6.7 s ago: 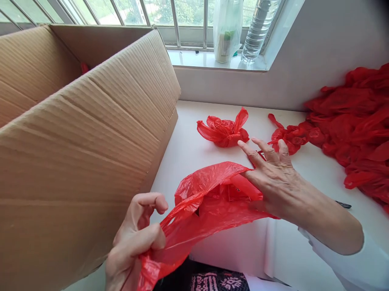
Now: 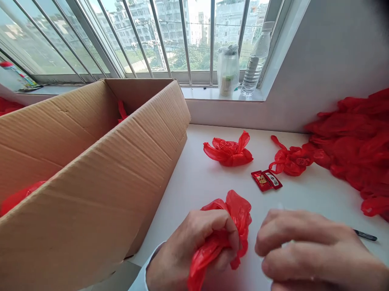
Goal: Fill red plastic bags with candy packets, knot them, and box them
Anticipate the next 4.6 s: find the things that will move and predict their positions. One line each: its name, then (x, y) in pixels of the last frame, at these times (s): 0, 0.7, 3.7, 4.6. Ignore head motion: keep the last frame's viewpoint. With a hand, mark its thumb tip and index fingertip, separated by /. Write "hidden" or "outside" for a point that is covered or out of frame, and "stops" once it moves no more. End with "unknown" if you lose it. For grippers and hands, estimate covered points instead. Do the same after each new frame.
red plastic bag with candy: (225, 230) (230, 239) hidden hidden
red plastic bag with candy: (229, 152) (229, 152) (225, 175) (223, 202)
left hand: (236, 255)/(237, 258) (224, 239)/(222, 238) (210, 204)/(218, 203) (188, 200)/(189, 199)
right hand: (268, 287)/(257, 280) (238, 220)/(227, 224) (253, 178)/(241, 182) (269, 202)/(259, 200)

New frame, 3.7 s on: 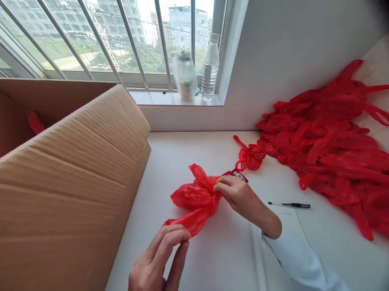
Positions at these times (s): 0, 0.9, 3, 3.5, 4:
red plastic bag with candy: (196, 198) (196, 230) outside hidden outside
left hand: (182, 244)/(192, 239) (157, 241)/(158, 239) outside outside outside
right hand: (226, 189)/(215, 196) (243, 211)/(234, 211) unknown

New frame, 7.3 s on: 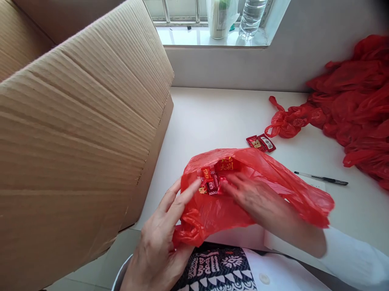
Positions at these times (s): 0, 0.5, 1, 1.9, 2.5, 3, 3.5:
red plastic bag with candy: (228, 190) (215, 187) (250, 180) (258, 204) (238, 199) (246, 228) (223, 208)
left hand: (190, 220)/(198, 186) (147, 209)/(160, 179) (142, 157)/(173, 151) (246, 174)/(243, 171) (232, 183)/(233, 170) (232, 213)/(236, 204) (187, 230)/(201, 198)

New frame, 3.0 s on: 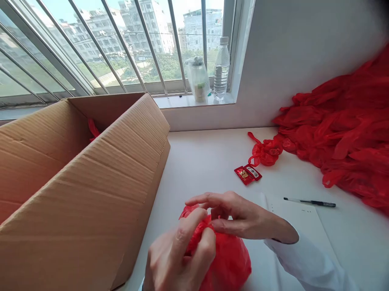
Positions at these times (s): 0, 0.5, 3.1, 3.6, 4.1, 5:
red plastic bag with candy: (222, 255) (213, 244) hidden hidden hidden hidden
red plastic bag with candy: (266, 152) (266, 152) (262, 149) (222, 168) (202, 205) (206, 212)
left hand: (208, 240)/(215, 235) (183, 271)/(193, 234) unknown
right hand: (209, 225)/(187, 212) (241, 194)/(231, 197) (263, 146)/(264, 140) (232, 163)/(229, 164) (211, 201)/(205, 198) (208, 194)/(208, 201)

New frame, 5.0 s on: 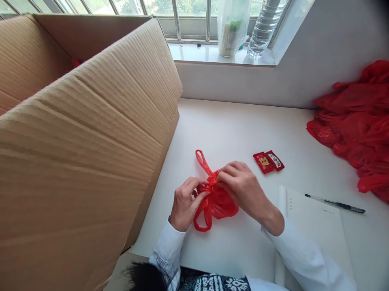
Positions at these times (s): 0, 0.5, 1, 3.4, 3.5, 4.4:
red plastic bag with candy: (219, 198) (217, 190) (235, 178) (234, 216) (237, 207) (215, 198)
left hand: (207, 190)/(210, 187) (207, 195)/(205, 181) (188, 178)/(189, 174) (205, 238)/(212, 249) (199, 246)/(205, 262) (188, 219)/(187, 241)
right hand: (222, 177)/(221, 185) (234, 194)/(233, 168) (285, 145)/(282, 149) (239, 213)/(231, 219) (246, 198)/(237, 193) (234, 185)/(234, 191)

